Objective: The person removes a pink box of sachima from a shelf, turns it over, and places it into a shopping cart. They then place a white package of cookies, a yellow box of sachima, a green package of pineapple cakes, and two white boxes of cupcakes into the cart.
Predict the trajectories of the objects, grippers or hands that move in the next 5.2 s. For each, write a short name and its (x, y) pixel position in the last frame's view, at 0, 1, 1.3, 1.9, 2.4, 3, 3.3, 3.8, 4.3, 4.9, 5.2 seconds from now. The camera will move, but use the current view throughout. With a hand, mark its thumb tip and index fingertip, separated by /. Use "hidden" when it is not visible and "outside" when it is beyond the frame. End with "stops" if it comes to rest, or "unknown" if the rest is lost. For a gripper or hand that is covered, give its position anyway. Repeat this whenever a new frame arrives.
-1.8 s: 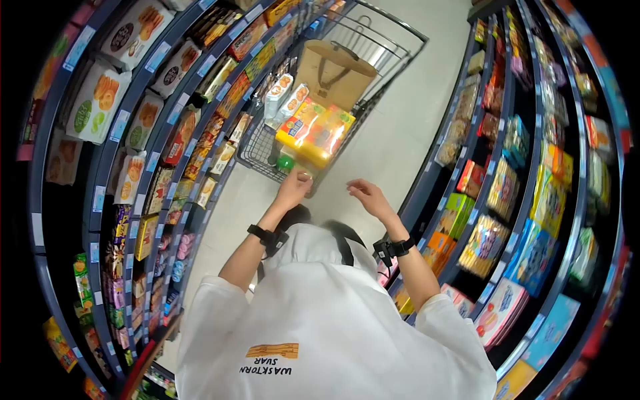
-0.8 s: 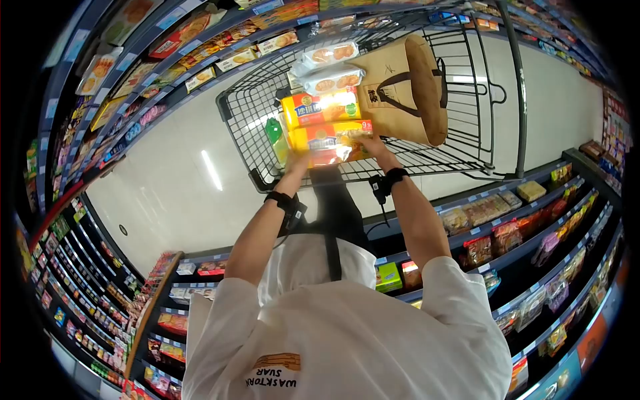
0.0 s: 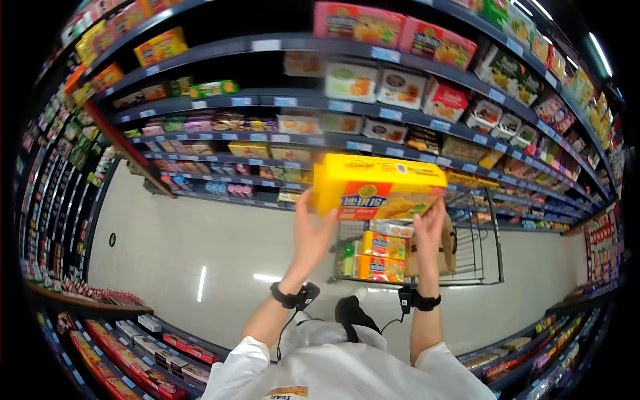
yellow sachima pack: (378, 188) (221, 133) (220, 78) (212, 30) (217, 25) (214, 29) stops
left hand: (333, 210)/(313, 189) (178, 157)/(174, 144) (180, 95)/(178, 87) (179, 44)/(179, 39) (196, 35)/(190, 28) (192, 39)/(181, 33) (191, 40)/(180, 34) (191, 43)/(181, 36) (185, 45)/(176, 38) stops
right hand: (413, 213)/(432, 193) (253, 131)/(263, 111) (250, 78)/(260, 61) (231, 39)/(247, 17) (227, 29)/(243, 11) (227, 29)/(238, 19) (226, 27)/(239, 16) (224, 29)/(234, 21) (218, 31)/(229, 23) stops

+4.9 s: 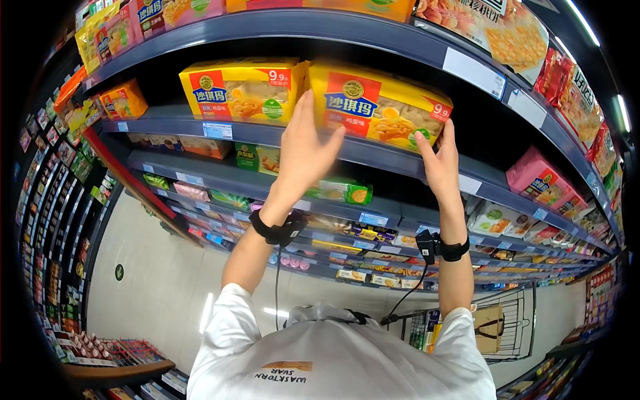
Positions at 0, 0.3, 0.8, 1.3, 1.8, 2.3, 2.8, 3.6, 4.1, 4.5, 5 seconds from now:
white cookie package: hidden hidden hidden hidden hidden (466, 322) (466, 322) (466, 322) (465, 321) (470, 325) (496, 328)
left hand: (341, 128)/(311, 91) (334, 131)/(305, 95) (283, 113)/(264, 87) (286, 120)/(267, 89) (380, 217)/(383, 201) (415, 380)/(411, 381) (422, 371)/(418, 372) (435, 343)/(430, 342) (464, 326)/(456, 318) (472, 335)/(466, 330) (479, 355)/(477, 347)
right hand: (418, 133)/(433, 116) (412, 133)/(430, 115) (408, 131)/(425, 115) (402, 129)/(421, 113) (445, 214)/(456, 194) (421, 377)/(418, 372) (418, 388)/(417, 386) (461, 341)/(457, 342) (472, 319)/(471, 316) (475, 329)/(475, 328) (508, 337)/(513, 330)

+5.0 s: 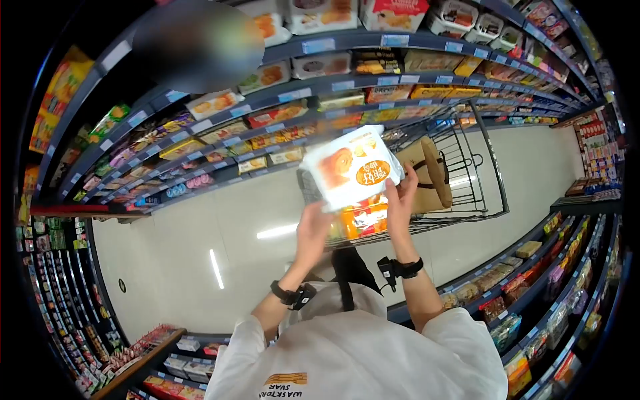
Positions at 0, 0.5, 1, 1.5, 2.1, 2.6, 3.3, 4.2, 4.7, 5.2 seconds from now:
white cookie package: (352, 167) (235, 310) (181, 265) (160, 209) (149, 83) (177, 55) (177, 52) (181, 45) stops
left hand: (330, 219)/(325, 205) (233, 306)/(207, 275) (172, 263)/(164, 249) (146, 219)/(145, 209) (134, 99)/(135, 89) (164, 59)/(161, 54) (170, 60)/(164, 60) (154, 88)/(153, 81) (223, 197)/(227, 192) (286, 274)/(287, 274)
right hand: (389, 182)/(404, 166) (237, 299)/(216, 260) (194, 247)/(189, 222) (175, 196)/(178, 176) (170, 70)/(180, 61) (188, 41)/(192, 31) (178, 66)/(190, 39) (180, 79)/(182, 66) (211, 187)/(212, 181) (292, 275)/(294, 269)

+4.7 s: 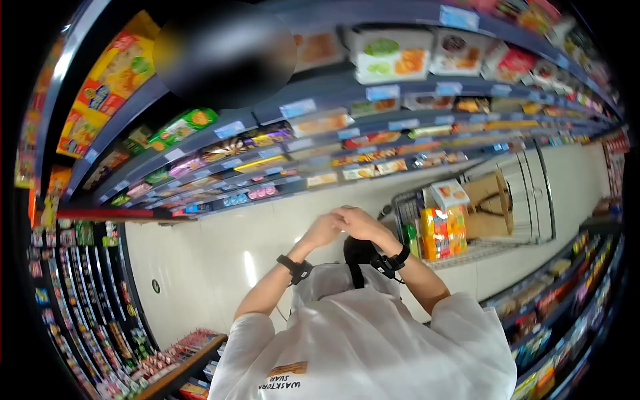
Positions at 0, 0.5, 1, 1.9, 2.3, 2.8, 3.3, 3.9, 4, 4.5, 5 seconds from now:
white cookie package: (449, 194) (449, 194) (449, 194) (453, 190) (470, 192) (462, 246) (349, 284) (306, 154) (299, 126) (299, 67) (303, 65)
left hand: (341, 228)/(344, 223) (388, 298)/(387, 297) (433, 257)/(430, 257) (436, 215)/(434, 219) (449, 208)/(446, 200) (451, 250)/(447, 238) (330, 280)/(321, 268) (281, 185)/(272, 169) (273, 159)/(265, 145) (271, 76)/(268, 75) (274, 73)/(270, 74)
right hand: (333, 219)/(331, 211) (398, 300)/(397, 293) (467, 256)/(463, 250) (458, 195)/(458, 196) (469, 197)/(472, 193) (457, 244)/(453, 222) (385, 275)/(382, 258) (353, 157)/(354, 137) (345, 131)/(348, 112) (327, 68)/(331, 53) (321, 87)/(336, 58)

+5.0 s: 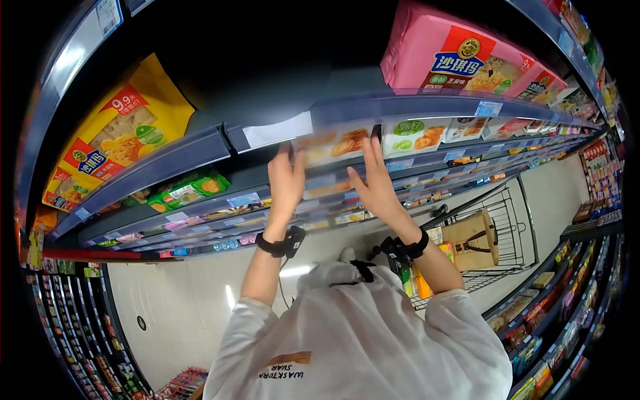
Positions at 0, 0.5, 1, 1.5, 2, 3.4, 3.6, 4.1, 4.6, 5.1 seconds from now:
yellow sachima pack: (439, 259) (439, 259) (439, 259) (439, 259) (439, 259) (439, 259) (439, 259) (433, 259) (441, 254) (477, 271)
left hand: (302, 149)/(295, 147) (302, 150)/(295, 144) (306, 183)/(302, 173) (414, 270)/(413, 269) (456, 327)/(449, 328) (445, 268)/(442, 271) (431, 272)/(428, 267) (425, 267)/(406, 264) (437, 261)/(426, 257) (461, 309)/(443, 298)
right hand: (352, 170)/(368, 138) (345, 178)/(358, 143) (362, 226)/(369, 204) (413, 297)/(413, 288) (453, 337)/(452, 331) (461, 265)/(460, 262) (456, 264)/(456, 260) (446, 255)/(447, 249) (452, 254)/(452, 247) (495, 273)/(499, 253)

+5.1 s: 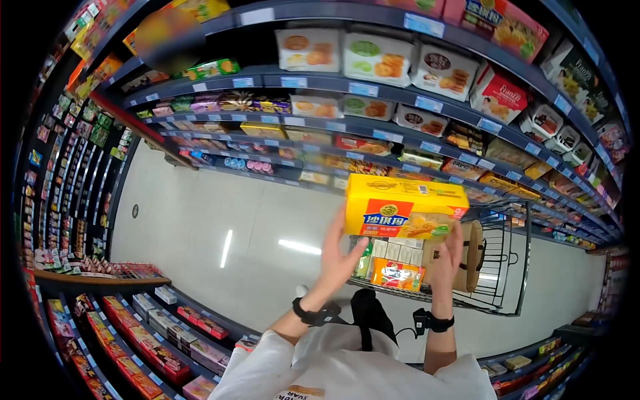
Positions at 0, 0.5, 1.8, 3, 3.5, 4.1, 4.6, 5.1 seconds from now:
yellow sachima pack: (405, 208) (229, 218) outside outside outside outside stops
left hand: (366, 241)/(346, 208) (196, 244)/(183, 218) (195, 33)/(194, 20) (222, 8)/(216, 1) (224, 8)/(220, 1) (219, 11)/outside (223, 17)/(221, 6) (250, 50)/(253, 45)
right hand: (440, 242)/(454, 219) (282, 248)/(312, 214) outside outside outside outside outside (286, 40)/(285, 19)

